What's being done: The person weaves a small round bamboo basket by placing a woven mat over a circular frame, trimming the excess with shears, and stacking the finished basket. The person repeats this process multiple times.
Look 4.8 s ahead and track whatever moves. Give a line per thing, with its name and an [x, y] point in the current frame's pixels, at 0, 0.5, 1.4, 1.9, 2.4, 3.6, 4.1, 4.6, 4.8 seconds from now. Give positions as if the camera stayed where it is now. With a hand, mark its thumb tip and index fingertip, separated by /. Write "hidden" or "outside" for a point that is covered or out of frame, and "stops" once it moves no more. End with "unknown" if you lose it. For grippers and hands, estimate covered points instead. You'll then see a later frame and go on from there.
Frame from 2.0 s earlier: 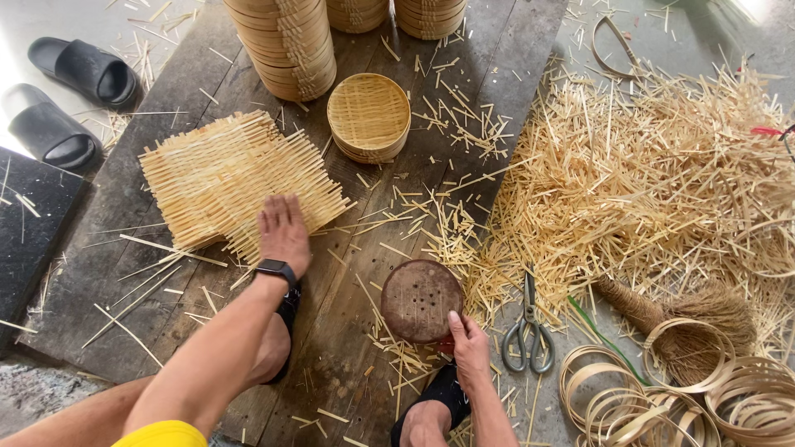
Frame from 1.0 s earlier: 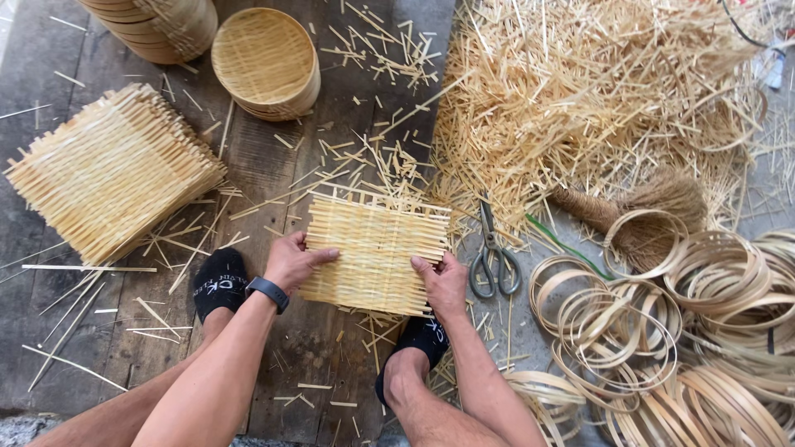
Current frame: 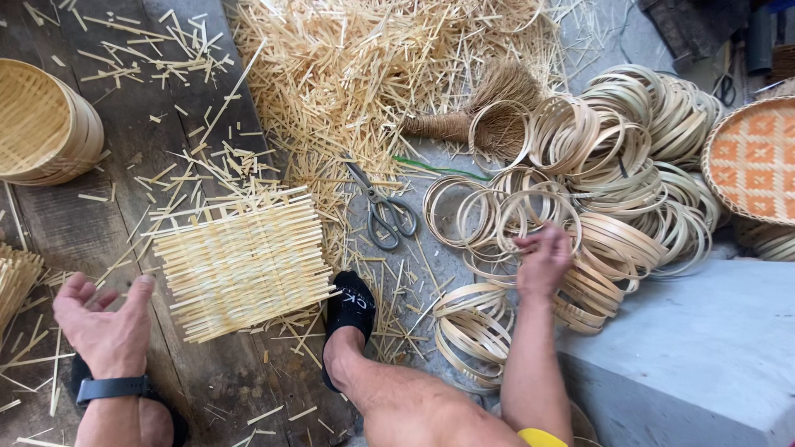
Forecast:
bamboo ring: [534, 223] [386, 294] [272, 396] [203, 350] [216, 307] [251, 268] [254, 262] [247, 268] [248, 269]
left hand: [148, 282]/[79, 279] [347, 297]/[342, 258] [146, 293]/[196, 344] [106, 289]/[118, 306] [119, 277]/[130, 300] [201, 278]/[192, 273] [203, 274]/[196, 270] [223, 230]/[222, 218] [227, 228]/[231, 222]
right hand: [552, 230]/[542, 226] [433, 250]/[404, 254] [185, 349]/[185, 338] [253, 269]/[246, 294] [272, 251]/[268, 265] [297, 249]/[298, 240] [297, 245]/[297, 239] [267, 319]/[230, 258] [236, 288]/[204, 258]

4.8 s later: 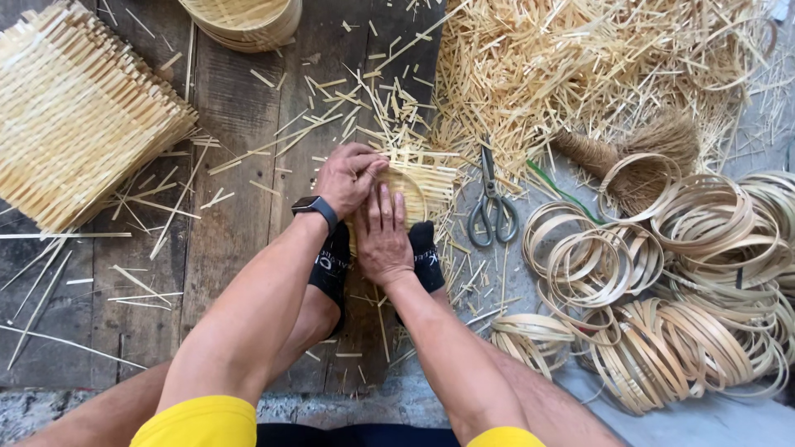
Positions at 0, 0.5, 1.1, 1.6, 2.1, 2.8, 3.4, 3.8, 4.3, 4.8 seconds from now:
round wooden mold: hidden hidden [393, 219] [374, 234] [385, 228] [385, 234] [392, 237] [395, 241] [389, 243] [381, 239]
woven bamboo mat: [388, 202] [381, 213] [402, 198] [388, 244] [396, 226] [392, 231] [399, 233] [402, 240] [395, 243] [388, 239]
bamboo ring: [383, 214] [380, 217] [394, 189] [375, 231] [382, 225] [382, 230] [390, 233] [393, 239] [386, 243] [379, 239]
metal shears: [491, 201] [491, 201] [491, 201] [490, 221] [479, 244] [446, 237] [444, 243] [445, 235] stops
left hand: [382, 166]/[384, 161] [382, 167]/[387, 163] [384, 200]/[392, 172] [377, 268]/[352, 228] [399, 260]/[396, 192] [406, 259]/[380, 198] [410, 264]/[379, 208] [399, 274]/[398, 210] [386, 276]/[402, 215] [402, 278]/[392, 212]
right hand: [360, 224]/[361, 186] [398, 167]/[402, 188] [532, 177]/[534, 190] [475, 254]/[500, 238] [470, 269]/[480, 257] [448, 255]/[471, 247] [460, 255]/[469, 251] [468, 245]/[474, 238] [465, 235]/[473, 239] [467, 238]/[473, 239]

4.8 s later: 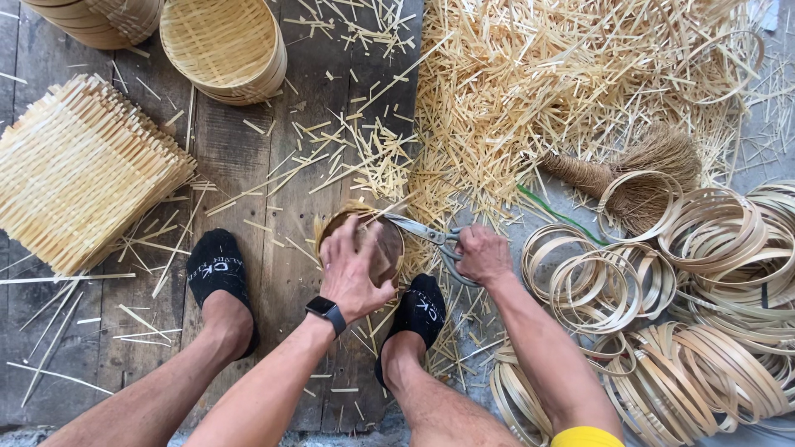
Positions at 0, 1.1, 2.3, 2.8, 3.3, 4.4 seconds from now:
round wooden mold: [364, 248] [366, 254] [359, 262] [366, 263] [366, 264] [364, 248]
woven bamboo mat: [361, 248] [363, 252] [357, 262] [366, 263] [367, 264] [365, 248]
bamboo ring: [361, 248] [363, 252] [357, 262] [366, 263] [367, 264] [365, 248]
metal shears: [439, 240] [425, 237] [434, 228] [460, 233] [447, 232] [447, 232]
left hand: [387, 286]/[372, 222] [375, 280]/[360, 221] [353, 291]/[388, 250] [363, 220]/[350, 210] [374, 224]/[365, 219] [344, 273]/[347, 271]
right hand: [459, 243]/[466, 243] [439, 255]/[454, 239] [443, 247]/[459, 242] [456, 257]/[485, 242] [398, 251]/[401, 252] [395, 267]/[394, 271]

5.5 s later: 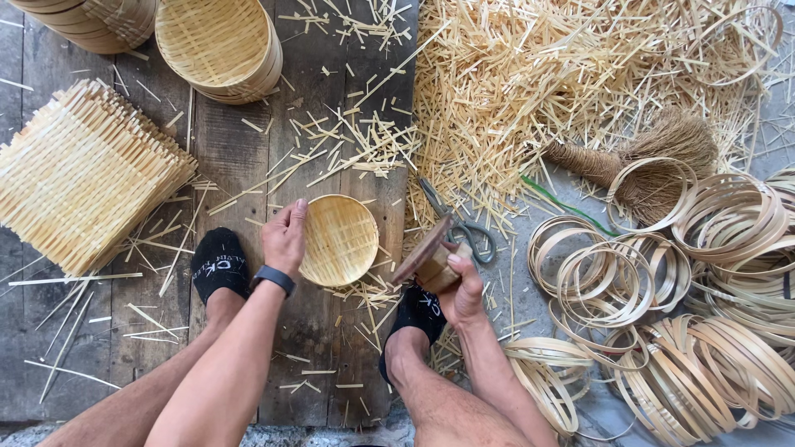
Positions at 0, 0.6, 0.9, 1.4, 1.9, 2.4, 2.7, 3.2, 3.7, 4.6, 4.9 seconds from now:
round wooden mold: [426, 257] [409, 276] [407, 274] [405, 269] [377, 251] [353, 236] [355, 234] [356, 229] [356, 229] [356, 229] hidden
woven bamboo mat: [337, 240] [348, 178] [209, 8] [211, 10] [203, 0] stops
bamboo ring: [337, 240] [348, 178] [209, 8] [211, 10] [203, 0] stops
woven bamboo mat: hidden hidden hidden hidden [47, 175] [47, 175] [40, 170] [135, 182] [136, 191] [229, 190] [346, 227]
left hand: [298, 204]/[299, 212] [322, 224]/[343, 212] [212, 71]/[231, 59] [218, 71]/[235, 61] [353, 222]/[357, 223] [182, 198]/[155, 165] [100, 212]/[87, 204] [181, 244]/[129, 194] [150, 241]/[114, 199] [135, 200]/[130, 196] [296, 226]/[287, 219]
right hand: [449, 261]/[440, 241] [438, 286]/[422, 264] [439, 286]/[423, 265] [438, 281]/[423, 260] [417, 249]/[383, 234] [399, 257]/[390, 258] [400, 262]/[392, 263] [401, 260]/[391, 261] [403, 260]/[393, 258] [420, 243]/[399, 241] [410, 241]/[404, 230]

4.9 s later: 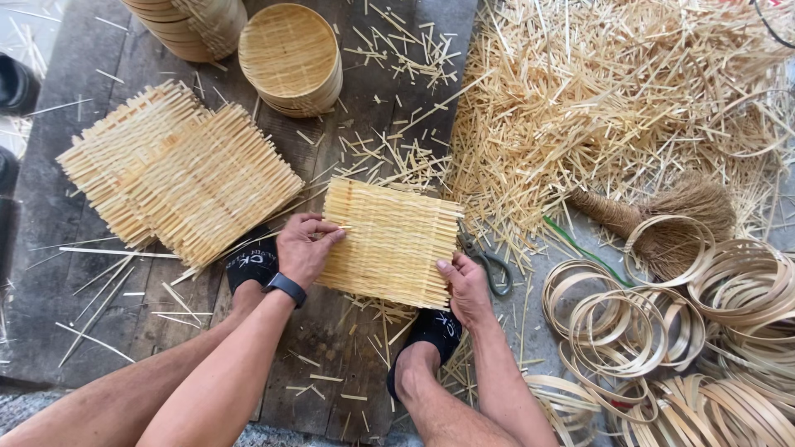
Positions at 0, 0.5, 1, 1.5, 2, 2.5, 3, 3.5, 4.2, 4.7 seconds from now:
woven bamboo mat: [385, 241] [248, 174] [243, 165] stops
woven bamboo mat: [388, 245] [402, 241] [394, 243] [395, 239] [396, 230] [411, 224] stops
bamboo ring: hidden hidden hidden hidden [645, 326] [641, 321] [646, 325] [639, 316] [688, 257] outside
left hand: [343, 232]/[336, 224] [205, 194]/[203, 194] [350, 233]/[329, 215] [347, 236]/[337, 222] [347, 222]/[327, 203] [332, 200]/[304, 179] [334, 204]/[315, 186] [394, 215]/[381, 189] [587, 294]/[606, 271] [437, 270]/[454, 327]
right hand: [442, 261]/[437, 251] [437, 257]/[440, 248] [429, 258]/[435, 249] [430, 255]/[436, 247] [560, 271]/[571, 275] [603, 322]/[616, 326] [619, 314]/[614, 316] [603, 308]/[604, 317] [579, 311]/[583, 306] [491, 345]/[499, 322]

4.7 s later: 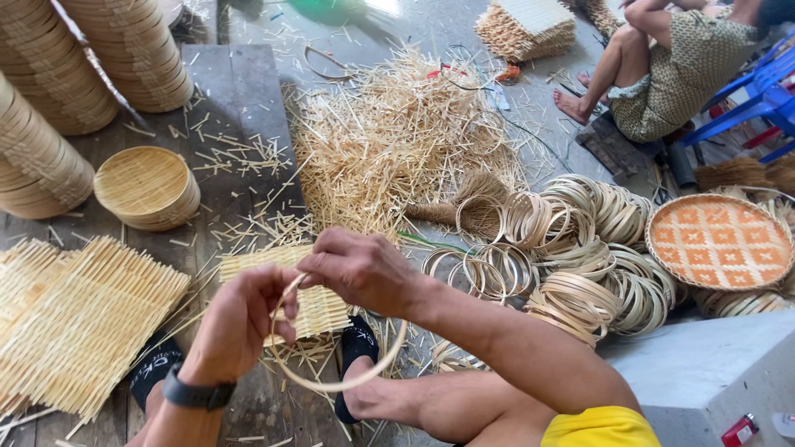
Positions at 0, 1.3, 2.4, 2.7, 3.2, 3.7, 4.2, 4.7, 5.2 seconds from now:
woven bamboo mat: [288, 293] [288, 293] [288, 293] [288, 293] [288, 293] [288, 293] [272, 285] [269, 297] [276, 301]
bamboo ring: [338, 329] [254, 318] [266, 299] [265, 298] [267, 304] [268, 301] [268, 292] [263, 291] [271, 295]
left hand: [263, 264]/[289, 291] [221, 266]/[211, 291] [232, 307]/[228, 301] [231, 308]/[227, 303] [230, 312]/[226, 306] [232, 308]/[225, 303] [267, 263]/[269, 259] [268, 268]/[270, 271] [273, 264]/[272, 264]
right hand: [302, 279]/[303, 268] [305, 257]/[316, 284] [309, 288]/[310, 282] [307, 289]/[310, 282] [307, 292]/[311, 285] [310, 290]/[312, 286] [267, 347]/[254, 289] [266, 284]/[276, 271] [291, 252]/[294, 271]

